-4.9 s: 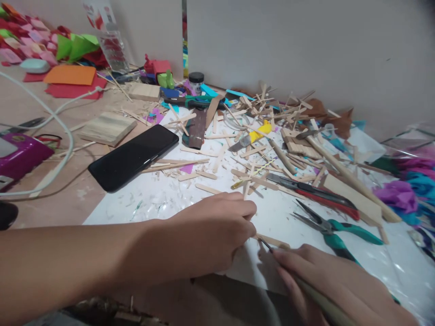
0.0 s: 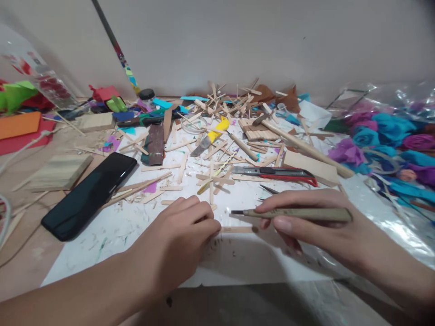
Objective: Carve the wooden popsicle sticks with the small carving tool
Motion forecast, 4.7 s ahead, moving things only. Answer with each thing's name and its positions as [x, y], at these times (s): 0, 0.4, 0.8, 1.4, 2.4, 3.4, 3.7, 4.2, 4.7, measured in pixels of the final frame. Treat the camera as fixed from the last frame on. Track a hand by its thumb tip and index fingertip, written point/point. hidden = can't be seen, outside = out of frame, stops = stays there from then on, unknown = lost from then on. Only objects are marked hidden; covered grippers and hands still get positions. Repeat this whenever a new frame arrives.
wooden-handled carving tool: [296, 214] [303, 240] [289, 237] [286, 234] hidden [272, 236] [271, 236] [271, 237] [275, 237]
wooden popsicle stick: [232, 230] [229, 230] [225, 228] [224, 228] [223, 230] [223, 229] [222, 229] [222, 229] [228, 230]
left hand: [204, 226]/[218, 238] [206, 227]/[222, 238] [207, 227]/[218, 239] [203, 226]/[218, 240] [207, 226]/[215, 240] [206, 227]/[210, 243] [205, 228]/[208, 246] [205, 228]/[211, 243] [213, 232]/[210, 243]
right hand: [269, 217]/[259, 218] [286, 242]/[266, 232] [272, 236]/[262, 233] [272, 239]/[266, 230] unknown

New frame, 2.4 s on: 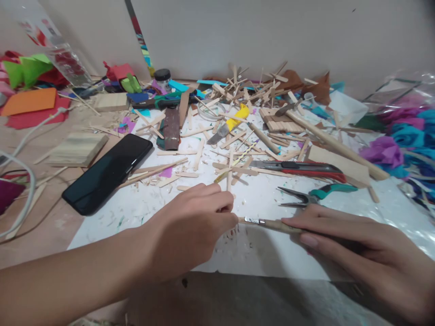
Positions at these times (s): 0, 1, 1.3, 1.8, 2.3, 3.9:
wooden-handled carving tool: hidden [295, 232] [296, 233] [296, 233] [299, 234] [369, 224]
wooden popsicle stick: [241, 221] [241, 220] [241, 221] [240, 220] [247, 222] [255, 239]
left hand: [225, 215]/[232, 230] [224, 217]/[226, 233] [223, 217]/[225, 235] [222, 217]/[227, 233] [230, 222]/[226, 233] [230, 217]/[234, 230]

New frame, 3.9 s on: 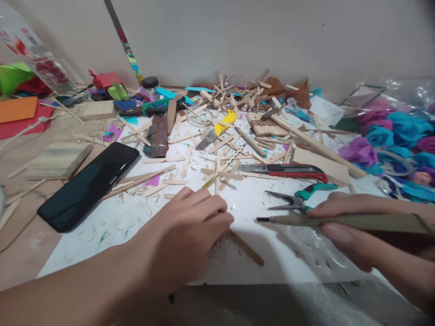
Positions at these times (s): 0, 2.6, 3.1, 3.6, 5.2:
wooden-handled carving tool: [343, 223] hidden hidden [245, 237] [308, 235]
wooden popsicle stick: [242, 244] [241, 229] [238, 228] [241, 230] [253, 239]
left hand: [217, 223]/[222, 236] [220, 233]/[221, 245] [220, 233]/[222, 244] [223, 232]/[223, 244] [232, 252]/[229, 257]

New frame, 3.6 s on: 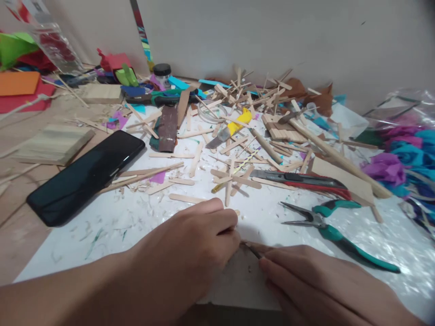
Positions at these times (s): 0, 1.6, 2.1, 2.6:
wooden-handled carving tool: [258, 255] [344, 268] [358, 262] [373, 256]
wooden popsicle stick: [254, 246] [272, 262] [267, 245] [263, 233]
left hand: [232, 246]/[231, 259] [244, 273]/[238, 277] [245, 229]/[241, 222] [232, 228]/[234, 232]
right hand: [278, 283]/[257, 266] [295, 251]/[279, 231] unknown

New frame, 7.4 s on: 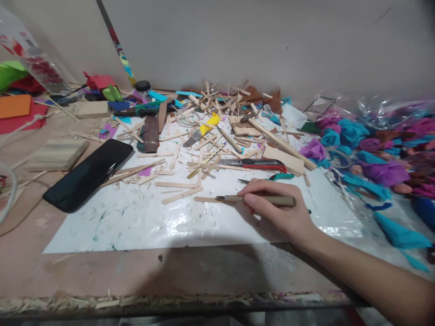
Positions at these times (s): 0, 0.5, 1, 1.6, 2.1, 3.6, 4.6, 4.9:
wooden-handled carving tool: [258, 200] [258, 197] [267, 174] [265, 191] [255, 196] [255, 190] stops
wooden popsicle stick: [209, 200] [209, 200] [222, 199] [218, 205] stops
right hand: [244, 194]/[240, 200] [246, 194]/[240, 196] [247, 178]/[245, 173] [237, 192]/[235, 198] [234, 198]/[226, 198] [232, 192]/[228, 198] [234, 194]/[227, 201] [236, 193]/[230, 201]

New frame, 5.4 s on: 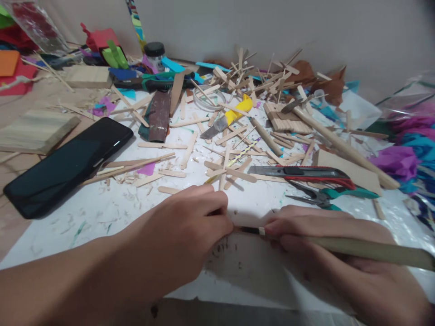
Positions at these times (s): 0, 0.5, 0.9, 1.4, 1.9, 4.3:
wooden-handled carving tool: [336, 245] [328, 244] [331, 238] [331, 241] [336, 238] [311, 282]
left hand: [222, 222]/[227, 243] [224, 222]/[223, 243] [225, 224]/[228, 241] [225, 224]/[224, 242] [223, 223]/[219, 243] [220, 233]/[219, 246]
right hand: [278, 230]/[266, 244] [274, 231]/[264, 245] [274, 224]/[271, 248] [274, 226]/[270, 248] [274, 226]/[273, 248] [272, 262]/[261, 261]

